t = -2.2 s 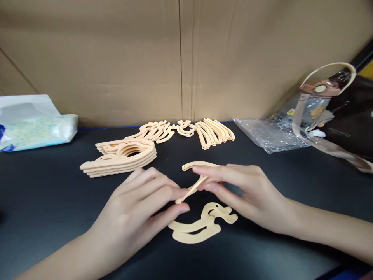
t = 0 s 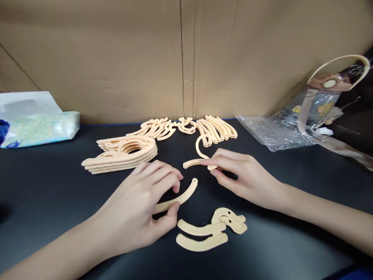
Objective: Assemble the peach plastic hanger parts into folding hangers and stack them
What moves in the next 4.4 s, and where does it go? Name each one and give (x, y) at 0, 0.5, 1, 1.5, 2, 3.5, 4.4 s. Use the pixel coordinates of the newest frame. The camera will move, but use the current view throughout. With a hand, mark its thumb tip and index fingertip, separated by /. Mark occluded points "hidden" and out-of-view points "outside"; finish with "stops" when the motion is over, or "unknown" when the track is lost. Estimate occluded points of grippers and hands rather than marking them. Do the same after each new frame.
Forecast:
peach hanger hook: (198, 150) (203, 162) (210, 154) (205, 158) (201, 162) (210, 162) (185, 148)
peach curved hanger arm: (172, 204) (167, 206) (167, 206) (179, 203) (181, 206) (168, 201) (159, 195)
peach curved hanger arm: (201, 162) (201, 162) (201, 162) (201, 162) (201, 162) (201, 162) (212, 169)
left hand: (176, 198)/(176, 198) (213, 147)/(206, 150) (200, 146)/(206, 144) (192, 193)/(186, 196) (188, 197)/(187, 208) (189, 192)/(193, 189) (182, 172)/(177, 176)
right hand: (214, 170)/(197, 167) (218, 179)/(213, 182) (212, 175)/(208, 176) (208, 177)/(201, 179) (203, 181)/(199, 184) (205, 192)/(206, 195) (217, 160)/(220, 171)

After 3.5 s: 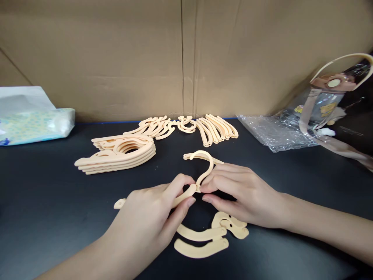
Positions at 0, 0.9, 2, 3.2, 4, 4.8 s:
peach hanger hook: (211, 163) (184, 148) (187, 158) (185, 157) (187, 152) (201, 136)
peach curved hanger arm: (166, 204) (157, 197) (150, 208) (155, 204) (158, 199) (175, 183)
peach curved hanger arm: (211, 159) (212, 170) (208, 179) (207, 182) (207, 182) (217, 171)
left hand: (188, 194)/(192, 191) (182, 173)/(176, 177) (187, 173)/(186, 185) (187, 183)/(188, 180) (185, 181)/(188, 177) (185, 183)/(191, 168)
right hand: (205, 194)/(206, 198) (218, 161)/(221, 172) (206, 184)/(212, 179) (202, 182)/(214, 185) (200, 176)/(213, 186) (215, 171)/(227, 172)

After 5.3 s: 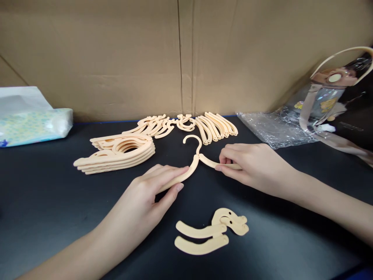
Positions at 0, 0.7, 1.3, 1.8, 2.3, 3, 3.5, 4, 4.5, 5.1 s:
peach curved hanger arm: (176, 180) (188, 179) (185, 181) (185, 181) (185, 181) (185, 181) (185, 181) (175, 178) (174, 182) (176, 183)
peach curved hanger arm: (220, 166) (222, 161) (219, 160) (219, 160) (219, 160) (219, 160) (219, 160) (233, 160) stops
peach notched hanger end piece: (212, 230) (212, 230) (211, 225) (195, 191) (189, 181) (181, 196) (157, 196) (136, 196) (132, 197) (140, 200)
left hand: (183, 183)/(195, 172) (194, 209)/(197, 194) (205, 229)/(194, 237) (178, 187)/(178, 198) (172, 177)/(172, 187) (195, 200)/(181, 214) (156, 178)/(140, 196) (168, 201)/(139, 205) (163, 194)/(137, 204) (163, 196)/(142, 211)
right hand: (221, 164)/(229, 168) (225, 160)/(231, 165) (230, 179)/(239, 191) (218, 175)/(230, 183) (216, 181)/(219, 178) (193, 199)/(201, 208) (199, 164)/(198, 166) (185, 179)/(179, 169) (184, 181)/(184, 180) (184, 183)/(184, 181)

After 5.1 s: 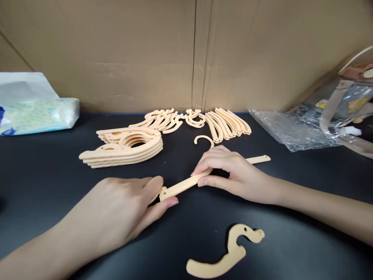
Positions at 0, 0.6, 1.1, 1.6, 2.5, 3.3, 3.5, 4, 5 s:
peach hanger hook: (210, 139) (212, 136) (212, 135) (211, 139) (208, 141) (206, 140) (206, 141) (203, 146) (188, 193)
peach curved hanger arm: (187, 184) (187, 184) (187, 184) (186, 184) (189, 189) (198, 194) (200, 196) (196, 192) (187, 220)
peach curved hanger arm: (249, 161) (249, 160) (248, 159) (247, 159) (244, 156) (246, 153) (246, 152) (247, 160) (227, 195)
peach notched hanger end piece: (149, 200) (145, 198) (143, 197) (147, 198) (148, 211) (170, 185) (177, 187) (179, 189) (183, 193)
left hand: (174, 198)/(150, 210) (171, 198)/(150, 207) (171, 197)/(150, 206) (171, 196)/(148, 207) (162, 205)/(154, 223) (160, 213)/(189, 212) (162, 212)/(192, 215) (167, 212)/(201, 204) (162, 192)/(188, 187)
right hand: (195, 184)/(195, 181) (196, 185)/(197, 184) (196, 185)/(200, 185) (196, 186)/(200, 185) (194, 190)/(198, 183) (201, 197)/(199, 175) (206, 193)/(199, 172) (199, 196)/(193, 178) (199, 238)/(201, 209)

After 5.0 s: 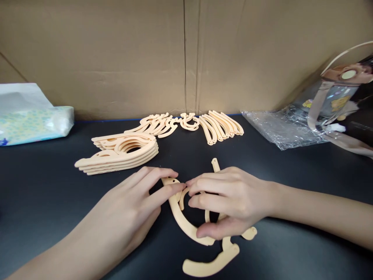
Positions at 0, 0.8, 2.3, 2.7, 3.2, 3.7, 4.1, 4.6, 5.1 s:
peach hanger hook: (183, 194) (181, 219) (171, 191) (176, 193) (177, 194) (178, 194) (180, 196) (184, 197) (179, 194)
peach curved hanger arm: (182, 221) hidden (145, 195) (149, 192) (152, 192) (154, 191) (156, 191) (158, 190) (147, 181)
peach curved hanger arm: (220, 194) (192, 245) (184, 231) (188, 237) (189, 241) (190, 239) (192, 242) (196, 244) (182, 223)
peach notched hanger end piece: (178, 195) hidden (164, 182) (169, 182) (172, 184) (173, 183) (175, 183) (177, 183) (163, 172)
peach notched hanger end piece: (228, 253) (228, 253) (247, 195) (245, 222) (246, 220) (246, 220) (245, 224) (254, 233) (254, 249)
left hand: (158, 196)/(183, 190) (169, 195)/(188, 192) (206, 221)/(218, 204) (209, 229)/(224, 213) (212, 235)/(228, 226) (211, 235)/(223, 232) (212, 238)/(220, 241) (215, 244)/(225, 248) (210, 217)/(219, 211)
right hand: (194, 237)/(196, 209) (263, 206)/(265, 230) (234, 209)/(242, 211) (236, 216)/(241, 223) (243, 226)/(246, 229) (243, 227)/(247, 234) (243, 243)/(245, 234) (250, 259)/(258, 261) (258, 259)/(267, 273)

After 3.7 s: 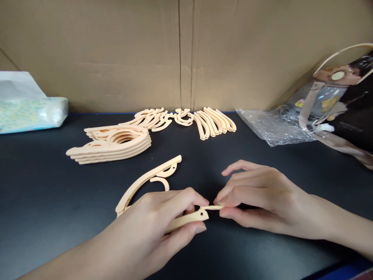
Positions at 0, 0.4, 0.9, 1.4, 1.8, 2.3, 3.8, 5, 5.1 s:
peach hanger hook: (166, 184) (168, 185) (171, 187) (166, 184) (169, 182) (169, 183) (179, 179) (197, 192) (202, 194)
peach curved hanger arm: (142, 180) (143, 180) (146, 179) (136, 171) (137, 172) (136, 173) (157, 181) (170, 198) (176, 202)
peach curved hanger arm: (174, 224) (175, 227) (180, 229) (168, 210) (173, 223) (173, 226) (209, 247) (219, 213) (223, 204)
peach notched hanger end piece: (161, 173) (163, 174) (165, 173) (152, 162) (151, 162) (151, 162) hidden hidden hidden
peach notched hanger end piece: (227, 208) (226, 211) (234, 220) (233, 234) (230, 208) (230, 220) (237, 211) (222, 178) (221, 176)
left hand: (195, 221)/(205, 219) (195, 224)/(202, 226) (198, 230)/(206, 232) (195, 205)/(204, 200) (197, 224)/(213, 207) (200, 228)/(207, 224) (179, 184)/(188, 165) (167, 186)/(189, 177) (169, 188)/(191, 180)
right hand: (223, 213)/(226, 219) (221, 227)/(224, 220) (226, 241)/(234, 243) (233, 240)/(241, 253) (228, 217)/(219, 221) (228, 240)/(227, 238) (247, 208)/(259, 235) (239, 199)/(214, 210) (237, 187)/(216, 196)

